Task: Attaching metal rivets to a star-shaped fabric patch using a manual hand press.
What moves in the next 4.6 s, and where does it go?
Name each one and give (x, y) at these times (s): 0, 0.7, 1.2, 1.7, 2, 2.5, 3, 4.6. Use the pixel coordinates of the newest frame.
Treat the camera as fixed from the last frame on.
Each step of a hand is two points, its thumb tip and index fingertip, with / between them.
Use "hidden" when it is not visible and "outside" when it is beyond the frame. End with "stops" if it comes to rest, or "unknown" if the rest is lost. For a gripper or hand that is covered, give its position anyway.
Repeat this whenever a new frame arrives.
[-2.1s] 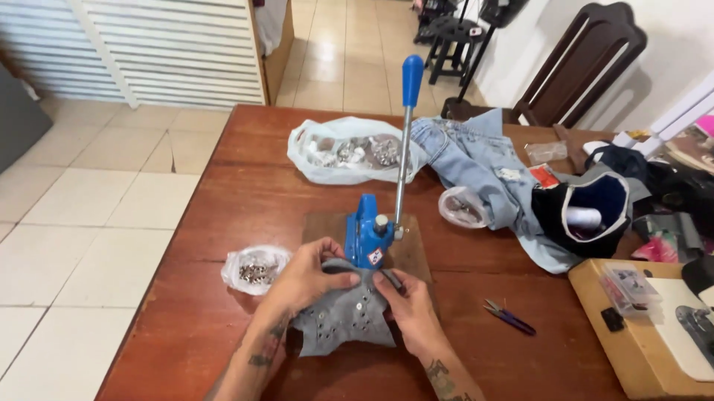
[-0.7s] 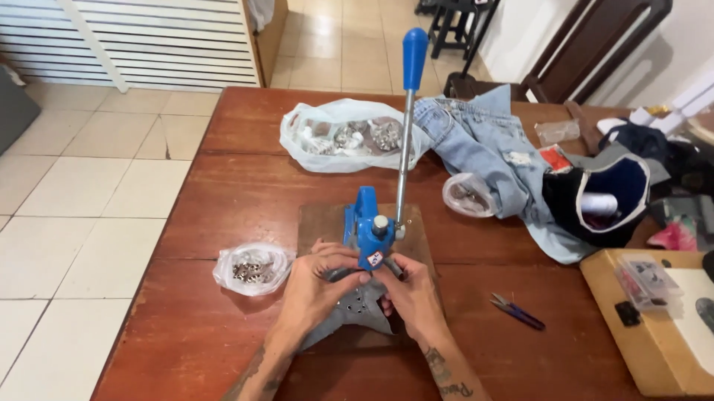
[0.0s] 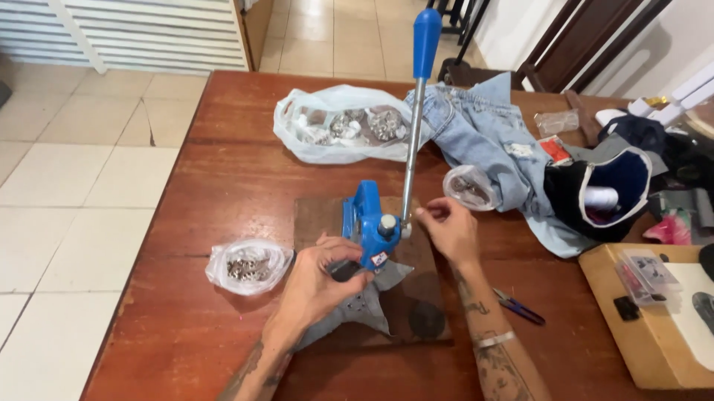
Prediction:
gray star-shaped fabric patch: (355, 303) (352, 301) (346, 301) (345, 298) (346, 300) (347, 300) (341, 294) (327, 280)
metal press lever with blue grip: (417, 114) (417, 114) (417, 114) (417, 114) (417, 114) (417, 114) (417, 114) (451, 352)
left hand: (370, 276)/(365, 264) (369, 272)/(367, 264) (369, 277)/(367, 265) (372, 279)/(364, 265) (373, 279)/(366, 265) (370, 278)/(367, 266) (359, 267)/(356, 204) outside/(488, 396)
right hand: (417, 212)/(427, 208) (377, 260)/(377, 262) (373, 267)/(371, 264) (374, 268)/(371, 260) (375, 268)/(373, 262) (374, 266)/(372, 258) (369, 264)/(371, 263) (390, 242)/(386, 226)

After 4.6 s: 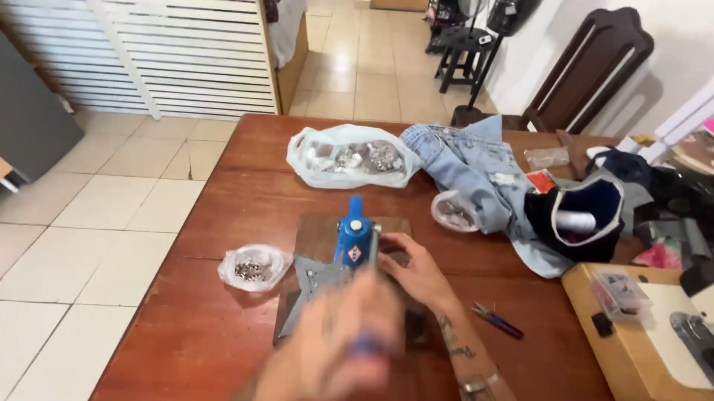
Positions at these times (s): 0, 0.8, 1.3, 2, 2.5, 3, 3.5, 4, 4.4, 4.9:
gray star-shaped fabric patch: (319, 281) (336, 287) (342, 291) (335, 358) stops
metal press lever with blue grip: (370, 287) (391, 138) stops
small clear plastic bag of rivet parts: (455, 211) (455, 211) (455, 211) (455, 211) (458, 210) (470, 193) (459, 226) stops
left hand: (382, 343)/(398, 324) (344, 157)/(353, 160) (347, 259)/(353, 227) (333, 341)/(330, 303) (340, 339)/(336, 305) stops
right hand: (378, 253)/(376, 240) (368, 257)/(372, 259) (365, 264)/(374, 250) (440, 233)/(431, 229) (456, 217)/(458, 218) (455, 218)/(468, 199) (471, 224)/(471, 228) (456, 235)/(462, 226) (467, 229)/(462, 231) (427, 222)/(418, 221)

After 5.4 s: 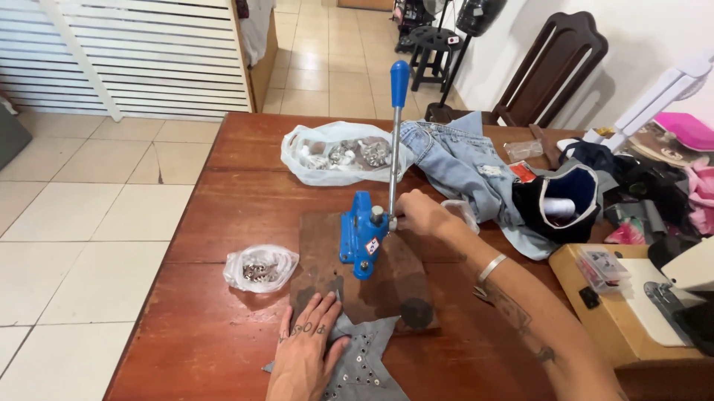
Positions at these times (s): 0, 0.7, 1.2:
right hand: (399, 222)/(409, 223) (465, 214)/(457, 219) (448, 208)/(450, 204)

